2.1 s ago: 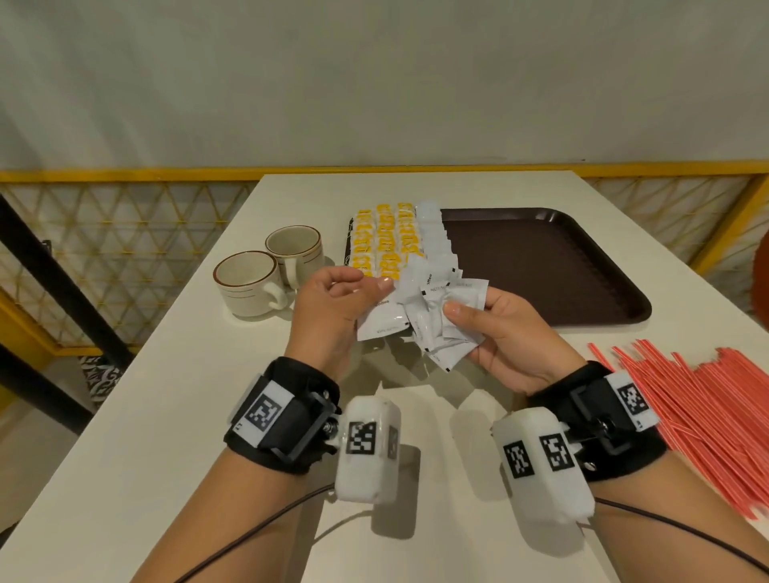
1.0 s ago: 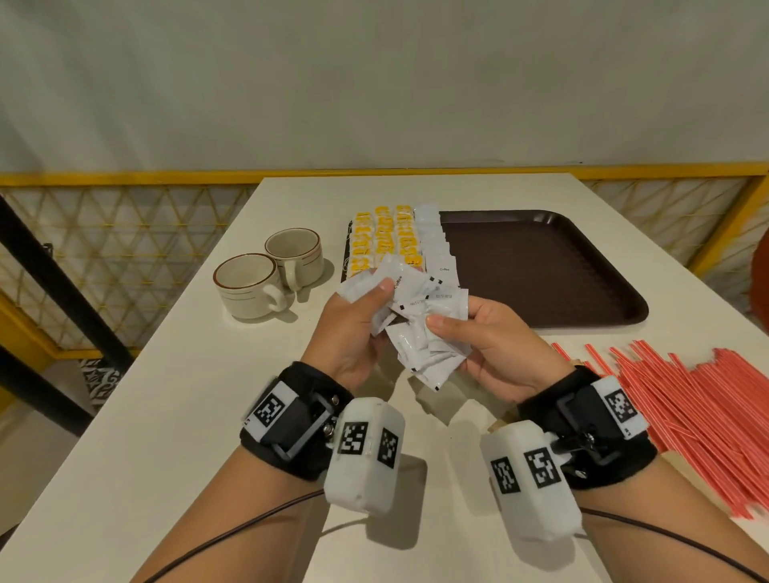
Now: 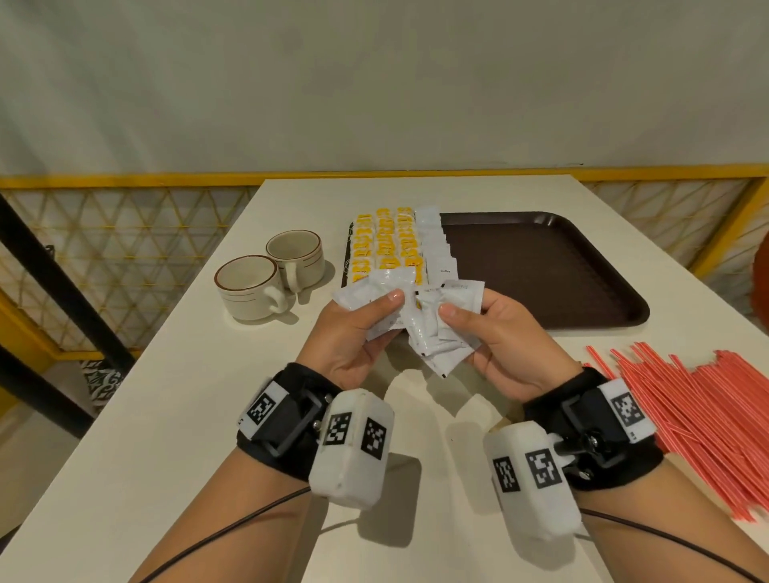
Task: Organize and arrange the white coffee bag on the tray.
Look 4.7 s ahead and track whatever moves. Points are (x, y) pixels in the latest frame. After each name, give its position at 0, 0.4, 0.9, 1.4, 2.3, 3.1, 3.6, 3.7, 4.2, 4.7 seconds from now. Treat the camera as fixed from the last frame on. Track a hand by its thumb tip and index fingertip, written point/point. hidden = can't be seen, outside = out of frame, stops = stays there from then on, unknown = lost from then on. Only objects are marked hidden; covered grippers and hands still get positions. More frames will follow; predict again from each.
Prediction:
bunch of white coffee sachets: (423, 316) (421, 325) (423, 326) (438, 316) (428, 318) (428, 322) (422, 317) (424, 314) (424, 355) (422, 329)
left hand: (402, 296)/(399, 276) (398, 282)/(417, 281) (404, 295)/(416, 285) (427, 307)/(421, 294) (405, 299)/(407, 296) (411, 309)/(414, 298) (403, 293)/(412, 288) (392, 280)/(417, 294) (436, 350)/(444, 327) (405, 323)/(400, 316)
right hand: (446, 306)/(428, 287) (430, 323)/(420, 308) (438, 320)/(423, 302) (454, 298)/(441, 282) (443, 310)/(430, 291) (450, 303)/(446, 283) (438, 313)/(432, 294) (447, 304)/(444, 285) (428, 340)/(421, 323) (433, 324)/(420, 323)

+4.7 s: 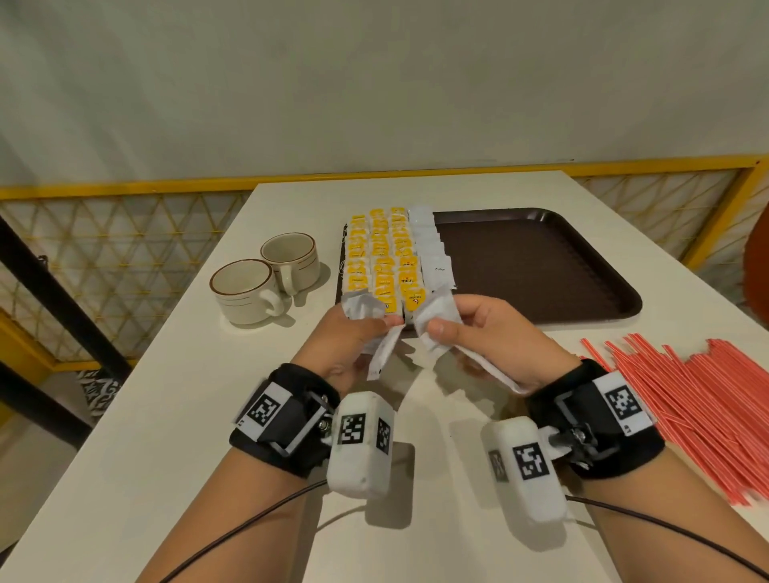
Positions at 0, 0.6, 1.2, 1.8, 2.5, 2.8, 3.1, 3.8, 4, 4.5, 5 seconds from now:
bunch of white coffee sachets: (418, 327) (404, 322) (392, 316) (429, 363) (419, 328) (411, 332) (412, 337) (402, 314) (400, 311) (412, 324) (475, 254)
left hand: (401, 322)/(396, 315) (380, 288)/(386, 290) (412, 310)/(413, 290) (451, 362)/(457, 344) (424, 300)/(441, 294) (421, 290)/(436, 299) (401, 278)/(444, 307) (411, 298)/(427, 291) (437, 320)/(438, 302) (440, 334)/(449, 325) (379, 280)/(381, 288)
right hand: (428, 322)/(416, 321) (431, 310)/(416, 320) (450, 297)/(433, 284) (434, 312)/(424, 304) (428, 305)/(437, 301) (410, 318)/(410, 260) (394, 364)/(377, 299) (388, 354)/(378, 282) (397, 362)/(384, 273) (426, 328)/(416, 309) (476, 262)/(467, 248)

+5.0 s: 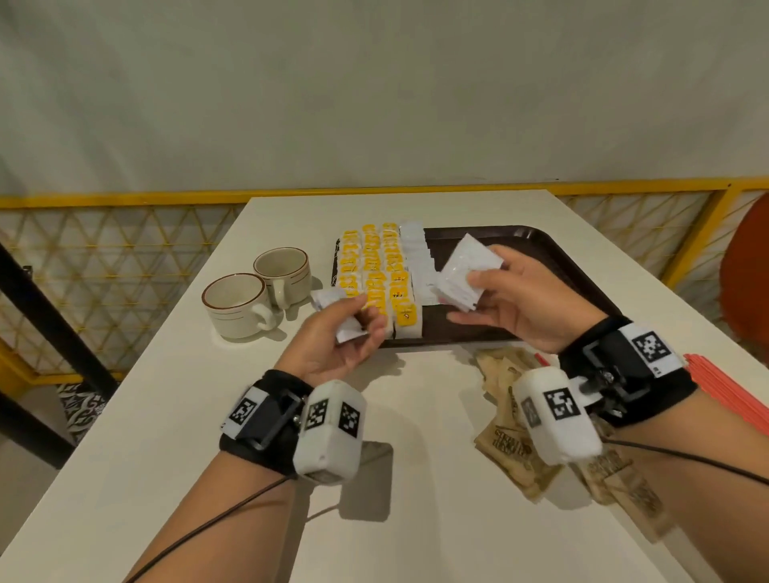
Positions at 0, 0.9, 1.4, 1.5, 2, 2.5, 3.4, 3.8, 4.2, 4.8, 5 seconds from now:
bunch of white coffee sachets: (464, 272) (439, 291) (434, 302) stops
left hand: (371, 296)/(373, 304) (422, 271)/(415, 261) (425, 272)/(418, 257) (424, 272)/(416, 256) (424, 265)/(414, 250) (416, 265)/(402, 245) (414, 258)/(407, 239) (415, 258)/(409, 237) (413, 254)/(407, 242) (409, 254)/(398, 239) (409, 256)/(401, 242)
right hand: (465, 280)/(457, 266) (444, 295)/(439, 280) (444, 308)/(444, 282) (442, 306)/(441, 281) (441, 303)/(441, 277) (445, 290)/(444, 281) (438, 288)/(430, 278) (438, 286)/(430, 275) (433, 281)/(430, 272) (444, 263)/(431, 256) (443, 262)/(432, 255)

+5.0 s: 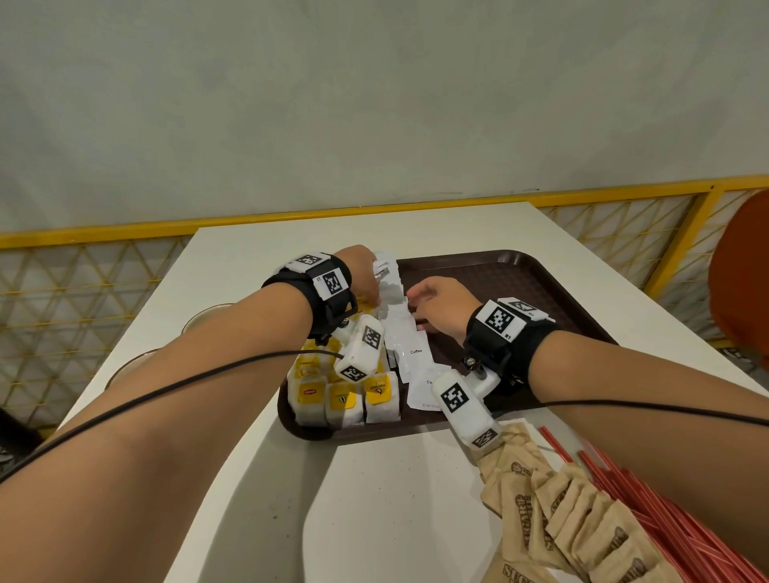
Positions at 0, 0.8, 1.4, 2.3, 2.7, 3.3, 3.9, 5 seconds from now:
bunch of white coffee sachets: (413, 357) (422, 371) (412, 364) (416, 306) (444, 370) (433, 381) (424, 386) (427, 377)
left hand: (380, 300)/(370, 282) (369, 301)/(359, 291) (377, 320)/(369, 310) (425, 274)/(452, 266) (466, 320)/(469, 291) (410, 352)/(413, 347) (393, 345)/(391, 343) (390, 344)/(380, 339)
right hand: (421, 308)/(407, 299) (442, 393)/(444, 348) (423, 371)/(421, 337) (431, 295)/(436, 263) (441, 338)/(432, 332) (430, 360)/(433, 350) (424, 395)/(420, 362) (434, 378)/(424, 346)

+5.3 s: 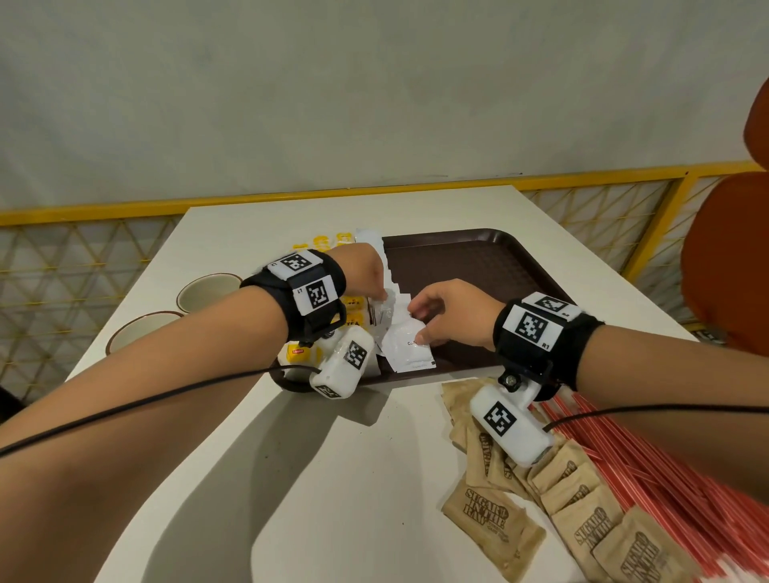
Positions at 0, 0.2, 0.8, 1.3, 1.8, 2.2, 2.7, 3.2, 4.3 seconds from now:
bunch of white coffee sachets: (405, 340) (404, 341) (413, 341) (408, 343) (378, 333) stops
left hand: (387, 292)/(375, 292) (388, 304)/(386, 306) (381, 305)/(374, 308) (377, 289)/(373, 289) (359, 283)/(353, 288) (357, 282)/(353, 288) (362, 286)/(366, 290) (359, 318)/(351, 317) (348, 324)/(345, 327)
right hand: (416, 340)/(408, 313) (417, 344)/(412, 314) (416, 344)/(419, 307) (421, 344)/(419, 316) (418, 323)/(416, 309) (423, 317)/(409, 292) (419, 332)/(393, 324) (417, 327)/(406, 304) (388, 350)/(362, 355)

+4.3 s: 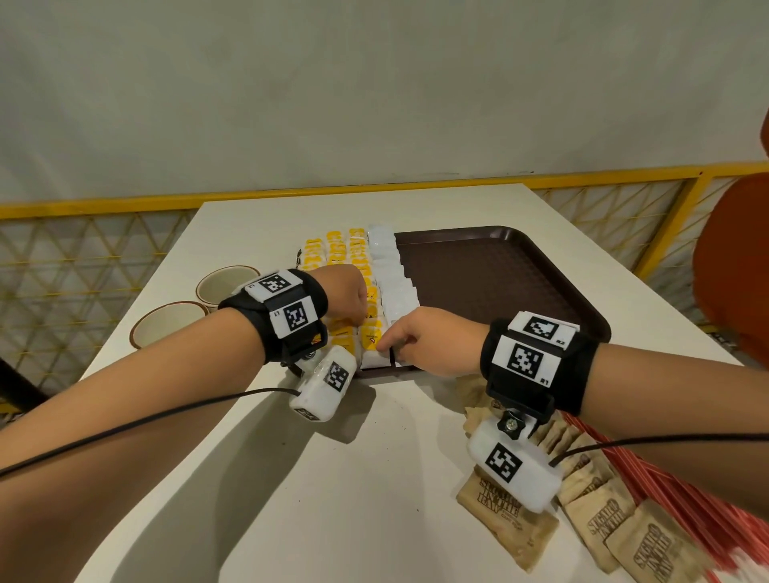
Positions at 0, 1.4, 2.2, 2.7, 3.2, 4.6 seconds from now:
left hand: (362, 317)/(359, 320) (371, 284)/(375, 290) (361, 268)/(367, 277) (366, 260)/(368, 267) (357, 264)/(362, 269) (379, 257)/(371, 256)
right hand: (402, 342)/(376, 348) (425, 329)/(409, 302) (413, 300)/(418, 269) (412, 292)/(416, 266) (411, 282)/(414, 258) (411, 278)/(399, 276)

